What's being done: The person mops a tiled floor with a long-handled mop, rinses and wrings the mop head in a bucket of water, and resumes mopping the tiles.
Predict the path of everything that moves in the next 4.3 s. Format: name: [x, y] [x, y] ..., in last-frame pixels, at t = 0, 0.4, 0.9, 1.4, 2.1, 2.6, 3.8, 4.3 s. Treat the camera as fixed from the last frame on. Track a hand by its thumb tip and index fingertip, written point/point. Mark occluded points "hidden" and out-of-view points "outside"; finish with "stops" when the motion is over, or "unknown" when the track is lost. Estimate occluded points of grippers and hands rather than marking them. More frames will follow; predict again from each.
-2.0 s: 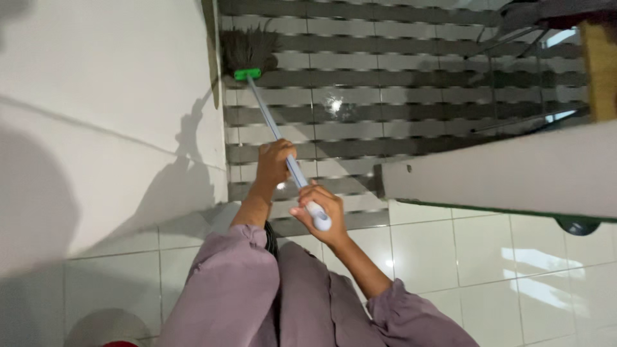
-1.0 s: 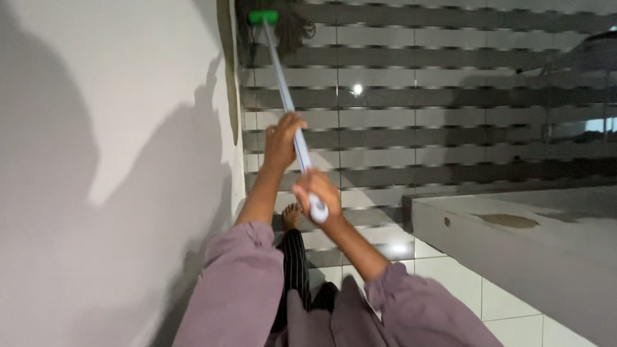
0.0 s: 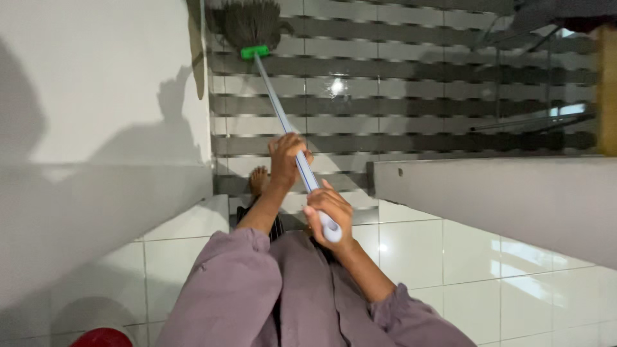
long-handled string mop with green clamp: [280, 112] [309, 135] outside outside [367, 141] [366, 24] [416, 85] [433, 3]
left hand: [308, 153]/[303, 152] [341, 172]/[336, 176] [287, 53]/[294, 38] [307, 57]/[313, 34] [380, 177]/[374, 177] [369, 82]/[366, 81] [417, 133]/[412, 134] [418, 60]/[417, 56]
right hand: [304, 207]/[310, 211] [354, 232]/[354, 229] [279, 65]/[282, 63] [297, 43]/[299, 37] [390, 222]/[391, 224] [376, 98]/[377, 96] [438, 158]/[440, 155] [420, 63]/[425, 57]

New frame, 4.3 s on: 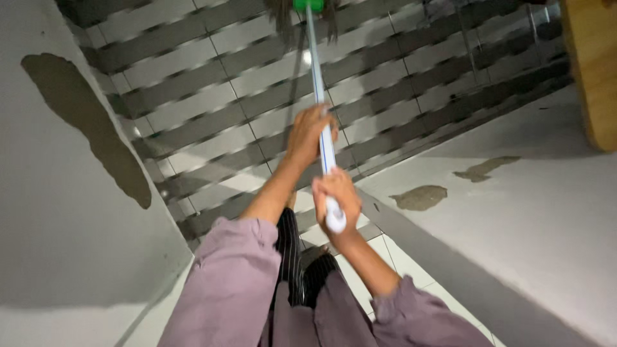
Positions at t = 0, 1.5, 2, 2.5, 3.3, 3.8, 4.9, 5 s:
long-handled string mop with green clamp: [318, 82] [295, 324] outside outside outside outside outside outside
left hand: [335, 131]/[332, 126] [321, 317]/[316, 319] outside outside outside outside outside outside
right hand: [320, 187]/[320, 187] outside outside outside outside outside outside outside

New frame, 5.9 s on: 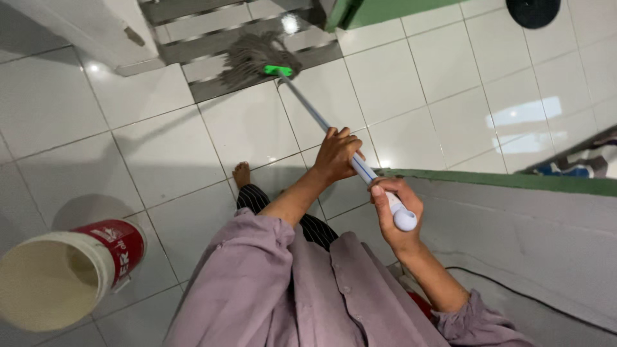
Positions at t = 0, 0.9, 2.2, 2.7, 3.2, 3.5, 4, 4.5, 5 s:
long-handled string mop with green clamp: [318, 119] [310, 46] outside outside outside outside outside outside outside
left hand: [363, 162]/[353, 159] [350, 114]/[340, 108] [311, 16]/[315, 10] [304, 35]/[297, 38] outside outside [328, 51]/[326, 46] [305, 24]/[300, 25] outside
right hand: [375, 188]/[375, 188] [350, 119]/[352, 122] [296, 8]/[304, 6] [298, 26]/[306, 34] outside outside [352, 40]/[354, 37] outside outside

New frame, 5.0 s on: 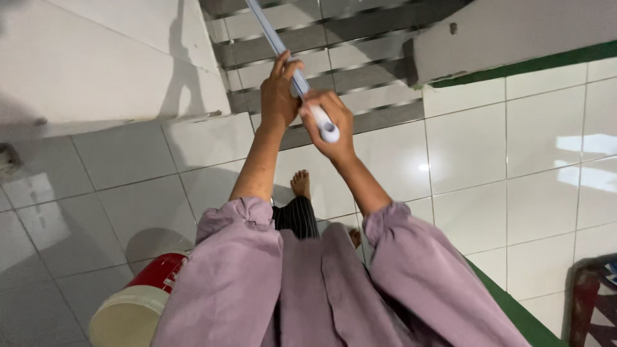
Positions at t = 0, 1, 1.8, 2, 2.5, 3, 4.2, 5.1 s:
long-handled string mop with green clamp: [274, 40] [345, 262] outside outside outside outside outside [263, 254]
left hand: [300, 91]/[300, 69] [374, 258]/[370, 257] outside [274, 346]/outside [312, 333]/[308, 338] [430, 343]/[427, 345] outside [216, 295]/[213, 280]
right hand: [305, 109]/[309, 106] outside/[404, 345] outside outside outside outside outside [238, 257]/[244, 240]

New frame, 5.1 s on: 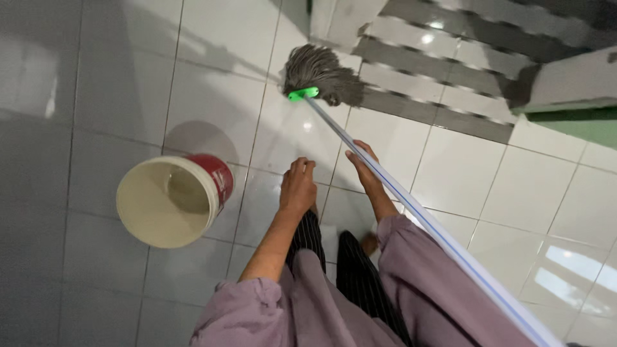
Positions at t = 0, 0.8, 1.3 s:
long-handled string mop with green clamp: [371, 164] [375, 185] [349, 181]
left hand: [307, 183]/[313, 165] [336, 171]/[341, 157] [317, 200]/[313, 191]
right hand: [347, 155]/[352, 145] [403, 209]/[398, 203] [328, 214]/[327, 216]

